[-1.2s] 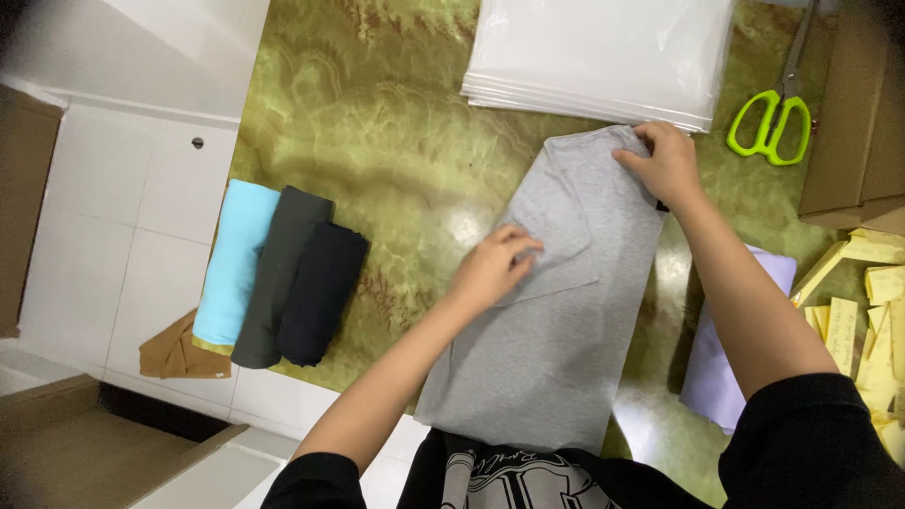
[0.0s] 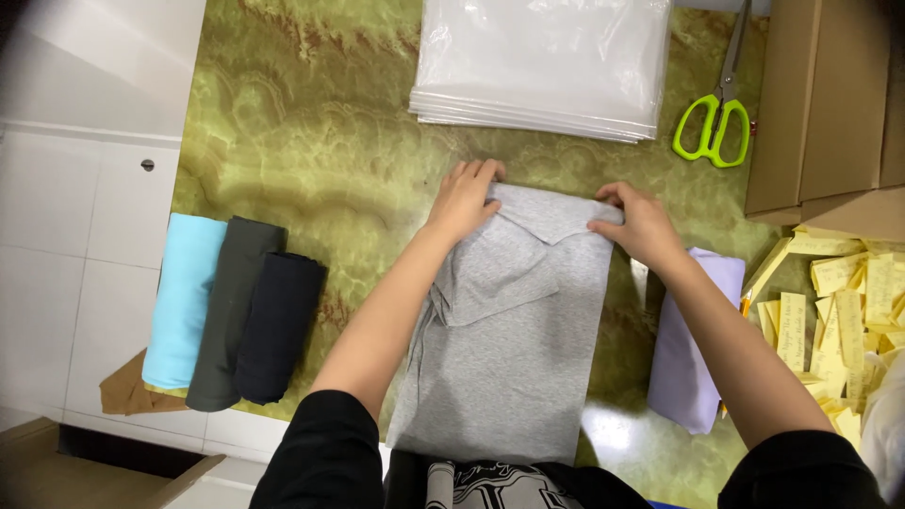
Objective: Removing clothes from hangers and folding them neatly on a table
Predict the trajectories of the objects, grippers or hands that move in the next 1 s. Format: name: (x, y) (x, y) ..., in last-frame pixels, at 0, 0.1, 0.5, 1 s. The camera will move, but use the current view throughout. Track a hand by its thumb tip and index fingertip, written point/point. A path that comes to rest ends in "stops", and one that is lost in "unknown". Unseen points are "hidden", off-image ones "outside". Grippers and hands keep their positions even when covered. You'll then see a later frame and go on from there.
light gray T-shirt: (512, 322) (513, 329) (506, 344) (502, 356)
left hand: (496, 206)/(499, 181) (492, 209)/(500, 187) (490, 240)/(487, 233) (479, 246)/(486, 238)
right hand: (594, 228)/(599, 196) (596, 238)/(597, 213) (584, 268)/(589, 260) (580, 286)/(584, 274)

